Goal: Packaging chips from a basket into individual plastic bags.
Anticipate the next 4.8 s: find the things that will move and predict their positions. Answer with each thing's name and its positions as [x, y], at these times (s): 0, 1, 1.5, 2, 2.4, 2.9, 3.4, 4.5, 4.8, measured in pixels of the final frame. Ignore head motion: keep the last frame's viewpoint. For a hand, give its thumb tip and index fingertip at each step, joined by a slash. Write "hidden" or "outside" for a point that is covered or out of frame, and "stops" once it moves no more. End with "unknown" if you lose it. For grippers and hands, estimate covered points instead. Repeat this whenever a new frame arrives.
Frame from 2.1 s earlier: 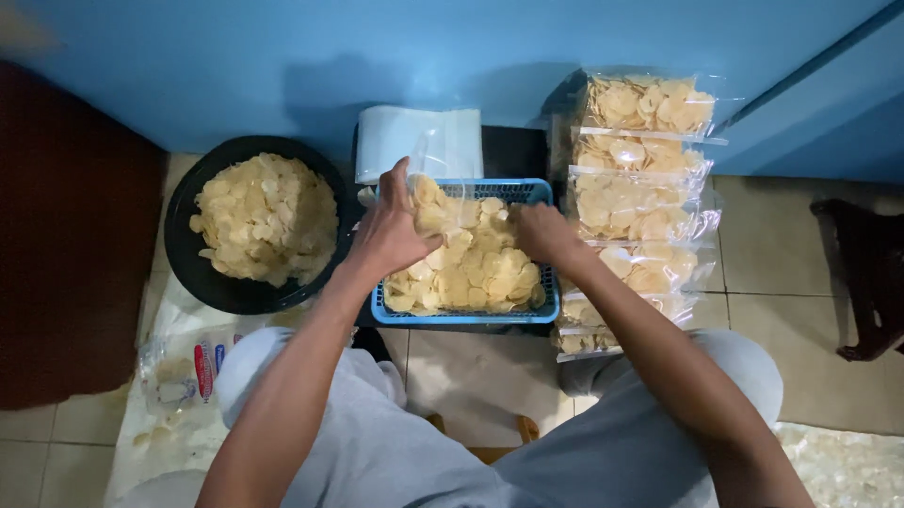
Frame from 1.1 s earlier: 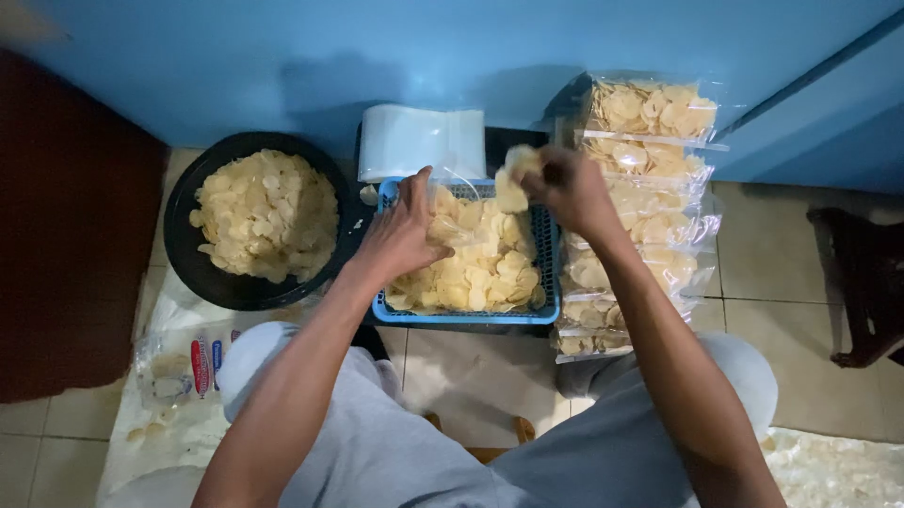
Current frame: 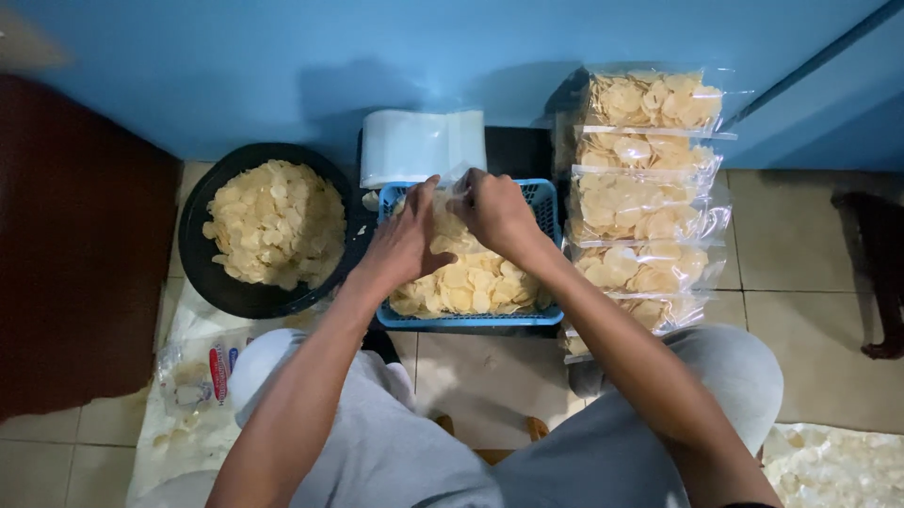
left hand: [452, 259]/[439, 176] [455, 262]/[440, 175] [466, 272]/[442, 174] [443, 242]/[418, 170] [445, 250]/[422, 174] stops
right hand: [457, 201]/[465, 196] [455, 225]/[461, 211] [459, 224]/[454, 230] [515, 154]/[501, 146] [504, 242]/[516, 216] [525, 214]/[524, 199] [512, 223]/[528, 217] [522, 232]/[529, 229] [518, 239]/[520, 234]

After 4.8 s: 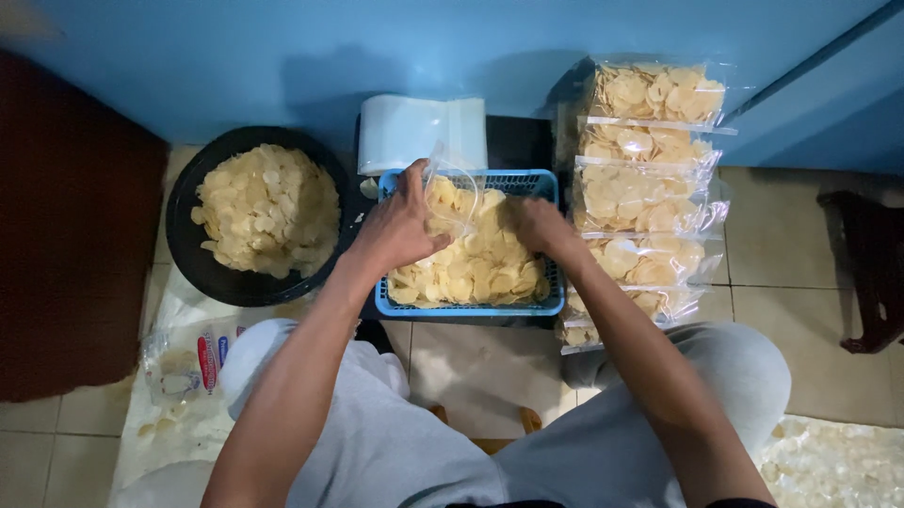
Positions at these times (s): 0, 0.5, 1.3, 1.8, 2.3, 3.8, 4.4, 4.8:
handful of yellow chips: hidden [505, 221] [522, 157] [468, 191] hidden hidden hidden hidden
left hand: [448, 243]/[430, 165] [448, 240]/[430, 158] [453, 241]/[436, 159] [459, 248]/[449, 163] [456, 248]/[449, 174] [432, 239]/[434, 160] [446, 255]/[436, 166] [466, 260]/[434, 154]
right hand: [515, 230]/[517, 226] [505, 251]/[509, 236] [524, 155]/[544, 152] [472, 203]/[477, 191] [484, 210]/[485, 202] [477, 211]/[469, 213] [449, 210]/[455, 187] [483, 185]/[473, 190]

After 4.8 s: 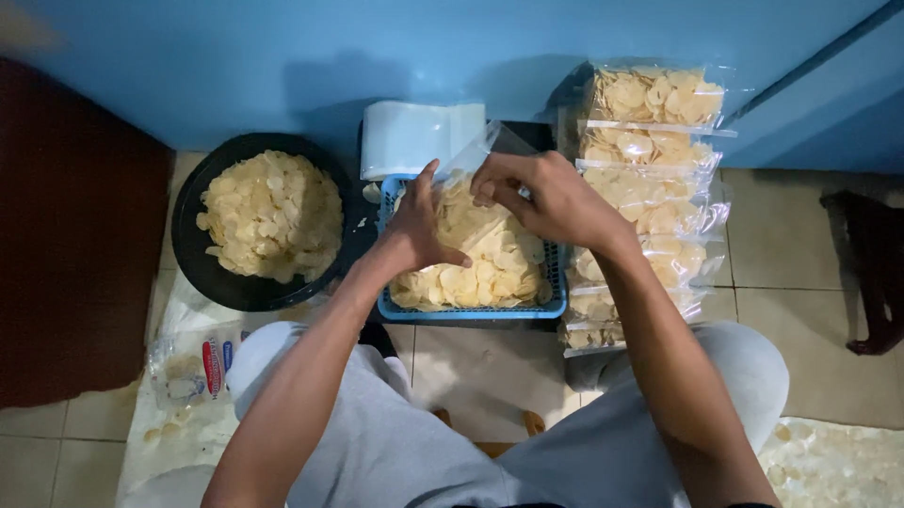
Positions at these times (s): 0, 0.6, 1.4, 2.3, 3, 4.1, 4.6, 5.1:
clear plastic bag of chips: [465, 206] [465, 193] [461, 199] [446, 206] stops
left hand: [468, 262]/[436, 158] [457, 241]/[430, 159] [465, 242]/[431, 158] [450, 239]/[405, 162] [452, 240]/[407, 157] stops
right hand: [484, 188]/[474, 193] [490, 212]/[506, 216] [480, 207]/[473, 209] [489, 286]/[469, 256] [486, 268]/[479, 253] [487, 271]/[480, 251] [478, 277]/[463, 239] [482, 280]/[484, 259]

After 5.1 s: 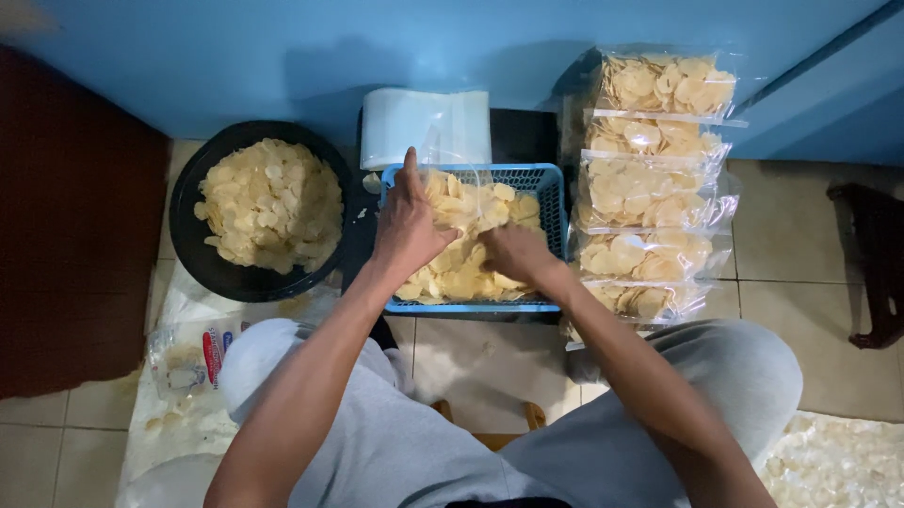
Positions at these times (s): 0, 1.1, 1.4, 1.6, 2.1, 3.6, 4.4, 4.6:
clear plastic bag of chips: [451, 196] [462, 202] stops
handful of yellow chips: [480, 255] [480, 175] [486, 178] [483, 188] hidden hidden hidden hidden
left hand: [457, 234]/[413, 148] [459, 241]/[442, 175] [459, 238]/[448, 174] [458, 242]/[443, 182] [439, 232]/[446, 185] [444, 242]/[454, 182] [484, 247]/[461, 159] [472, 236]/[443, 150]
right hand: [483, 271]/[486, 251] [487, 191]/[482, 173] [488, 191]/[485, 178] [493, 199]/[484, 191] [497, 195]/[494, 192] [489, 200]/[491, 201] [471, 212]/[467, 217] [474, 178]/[475, 183]

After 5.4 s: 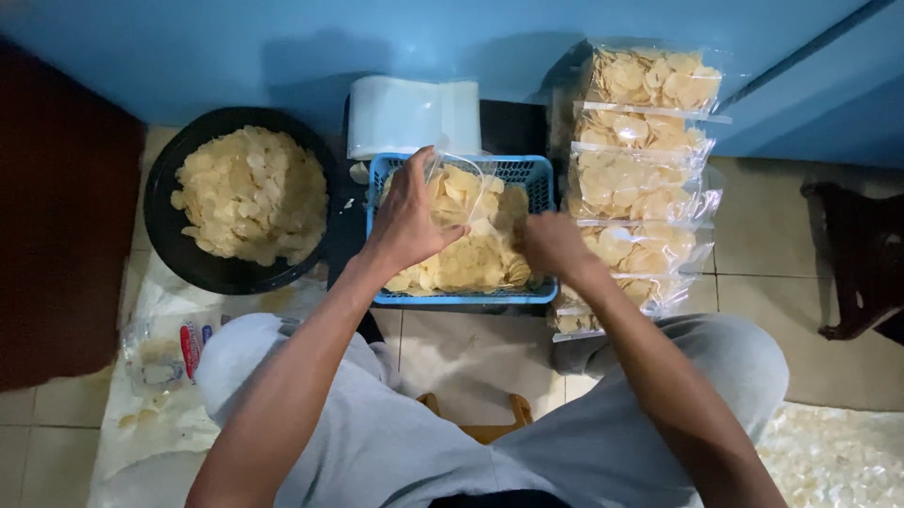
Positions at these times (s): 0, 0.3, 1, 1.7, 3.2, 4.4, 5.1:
clear plastic bag of chips: [462, 196] [466, 197] [472, 199] [474, 203] [474, 210] [470, 201] [473, 197]
small stack of yellow chips: [518, 234] [530, 171] [492, 196] hidden hidden hidden hidden
small stack of yellow chips: hidden hidden hidden hidden hidden [507, 256] [547, 162]
left hand: [465, 230]/[433, 145] [472, 235]/[441, 146] [461, 248]/[453, 156] [463, 248]/[459, 158] [463, 253]/[463, 160] [472, 240]/[440, 146] [470, 249]/[445, 156]
right hand: [520, 254]/[529, 253] [535, 180]/[535, 157] [491, 209]/[487, 183] [478, 196]/[483, 196] [491, 226]/[461, 219] [521, 266]/[523, 268] [557, 174]/[564, 171]

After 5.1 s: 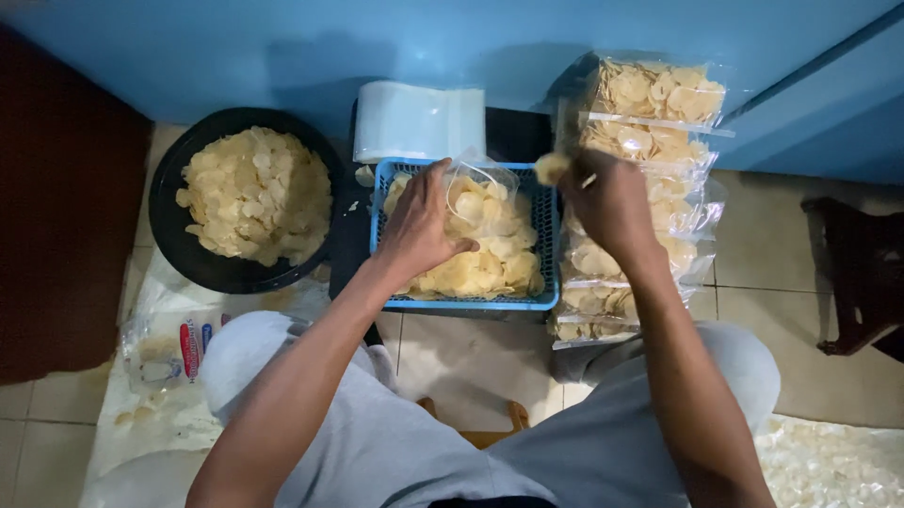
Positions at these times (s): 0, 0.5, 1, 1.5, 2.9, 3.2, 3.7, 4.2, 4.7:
clear plastic bag of chips: [477, 202] [484, 208] [477, 210] [480, 216] [467, 205] [465, 207] [447, 188] [454, 191] [459, 196]
small stack of yellow chips: [551, 169] [497, 202] hidden hidden hidden hidden hidden hidden hidden
left hand: [472, 253]/[451, 160] [483, 250]/[468, 172] [475, 250]/[465, 178] [477, 254]/[471, 184] [475, 242]/[443, 161] [477, 237]/[440, 162] [460, 222]/[417, 147] [462, 226]/[426, 152] [464, 228]/[432, 155]
right hand: [561, 181]/[568, 179] [512, 199]/[520, 204] [508, 204]/[511, 220] [504, 210]/[508, 222] [486, 216]/[485, 222] [477, 215]/[474, 217] [507, 252]/[509, 244] [506, 243]/[507, 239] [484, 277]/[488, 263]

